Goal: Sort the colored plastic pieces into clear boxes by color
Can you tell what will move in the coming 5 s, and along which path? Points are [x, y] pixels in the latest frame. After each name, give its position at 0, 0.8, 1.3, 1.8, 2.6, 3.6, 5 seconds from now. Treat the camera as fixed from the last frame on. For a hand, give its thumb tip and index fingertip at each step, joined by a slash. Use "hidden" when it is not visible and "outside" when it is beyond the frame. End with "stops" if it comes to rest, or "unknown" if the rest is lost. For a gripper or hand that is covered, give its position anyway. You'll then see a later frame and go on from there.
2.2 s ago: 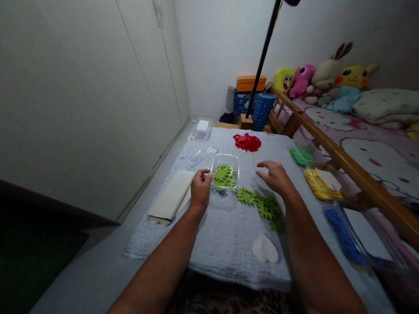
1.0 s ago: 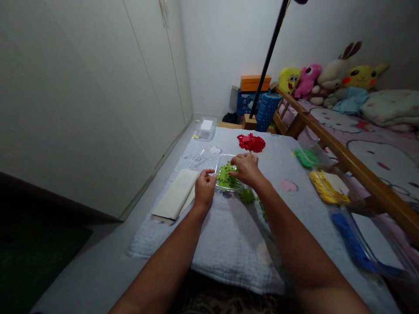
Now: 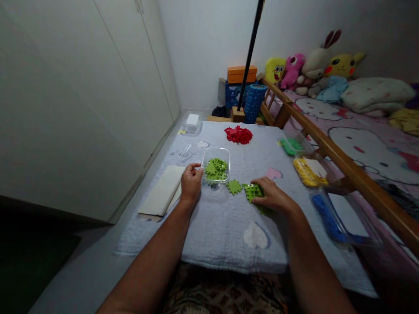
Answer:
lime green gear piece: [234, 187] [234, 187] [234, 187] [234, 187] [234, 186] [214, 161] hidden
lime green grid piece: [253, 192] [249, 182] [215, 167] hidden hidden hidden hidden
right hand: [252, 199]/[249, 184] [253, 182]/[254, 172] [220, 173]/[214, 163] [240, 172]/[236, 166] [235, 193]/[229, 184] [207, 165]/[215, 157] [247, 189]/[244, 179]

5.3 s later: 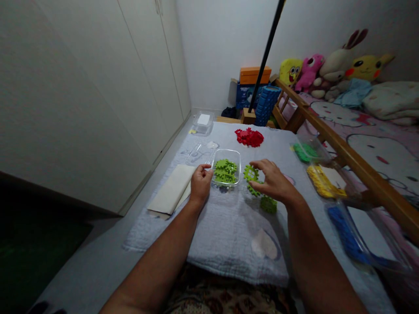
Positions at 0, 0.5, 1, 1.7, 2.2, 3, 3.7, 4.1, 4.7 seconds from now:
lime green toothed piece: [251, 174] [222, 170] hidden hidden hidden hidden hidden hidden hidden
lime green frame piece: hidden hidden [257, 185] [252, 176] [228, 166] hidden hidden hidden hidden
small lime green piece: hidden hidden hidden hidden [251, 184] [255, 182] [228, 164] hidden hidden
right hand: [251, 181]/[248, 166] [219, 178]/[219, 167] [256, 191]/[257, 180] [251, 181]/[250, 167] [232, 166]/[230, 156] [258, 187]/[254, 181] [232, 175]/[231, 175] [252, 169]/[246, 165] [238, 176]/[232, 174]

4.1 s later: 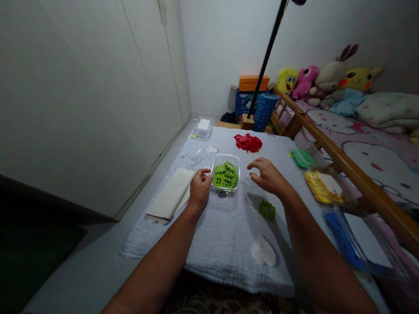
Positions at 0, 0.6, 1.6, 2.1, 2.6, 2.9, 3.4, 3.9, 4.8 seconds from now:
lime green square piece: [267, 210] [267, 210] [267, 208] [246, 181] [226, 168] hidden hidden hidden hidden
left hand: [212, 175]/[211, 173] [212, 175]/[211, 173] [212, 175]/[210, 172] [212, 175]/[211, 173] [212, 175]/[211, 173] [207, 172]/[207, 171] [187, 157]/[188, 152] [188, 164]/[189, 164] [188, 148]/[184, 145]
right hand: [251, 174]/[245, 170] [237, 181]/[232, 179] [266, 216]/[260, 201] [250, 179]/[248, 185] [233, 172]/[230, 169] [244, 176]/[241, 172] [247, 181]/[243, 180] stops

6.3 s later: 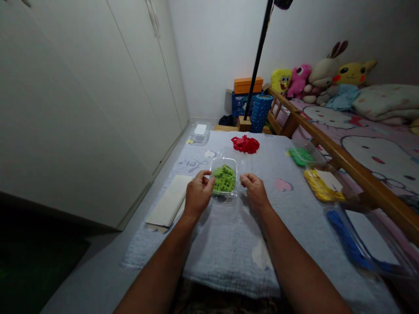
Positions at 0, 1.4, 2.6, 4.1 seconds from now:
left hand: [213, 178]/[212, 174] [211, 182]/[207, 181] [211, 184]/[208, 179] [214, 183]/[208, 178]
right hand: [241, 175]/[242, 183] [232, 184]/[235, 172] stops

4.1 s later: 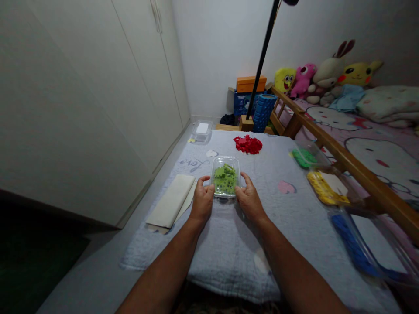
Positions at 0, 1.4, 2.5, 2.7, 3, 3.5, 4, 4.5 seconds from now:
clear plastic box: [225, 178] [257, 171] [273, 147] [274, 145] [276, 138] [279, 134] [289, 135] [289, 136]
clear plastic lid: [225, 174] [258, 167] [275, 143] [275, 142] [277, 134] [280, 130] [290, 132] [291, 133]
left hand: [216, 184]/[211, 178] [232, 166]/[232, 165] [229, 169]/[228, 164] [229, 168]/[228, 164] [230, 168]/[229, 165] [231, 169]/[231, 167] stops
right hand: [234, 187]/[239, 173] [260, 178]/[260, 174] [276, 153]/[273, 152] [271, 149]/[271, 150] [277, 141]/[274, 143] [281, 136]/[279, 139] [293, 137]/[289, 140] [294, 137]/[290, 138]

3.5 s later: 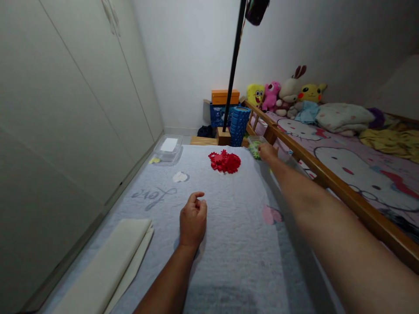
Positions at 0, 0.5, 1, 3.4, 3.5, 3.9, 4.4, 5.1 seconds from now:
clear plastic box: [257, 148] [266, 149] stops
clear plastic lid: [258, 145] [268, 146] stops
pile of red plastic pieces: [225, 162] [225, 162] [225, 162] [235, 198] [235, 199] [236, 206] [233, 211] [239, 230]
left hand: [204, 201]/[205, 196] [205, 201]/[206, 197] [205, 201]/[206, 197] [189, 195]/[190, 192] stops
right hand: [259, 150]/[257, 153] [271, 151]/[267, 154] [272, 152]/[268, 153] [214, 172]/[218, 166] [214, 178]/[219, 177] [228, 172]/[229, 171] [225, 198]/[226, 190] [214, 205]/[213, 199]

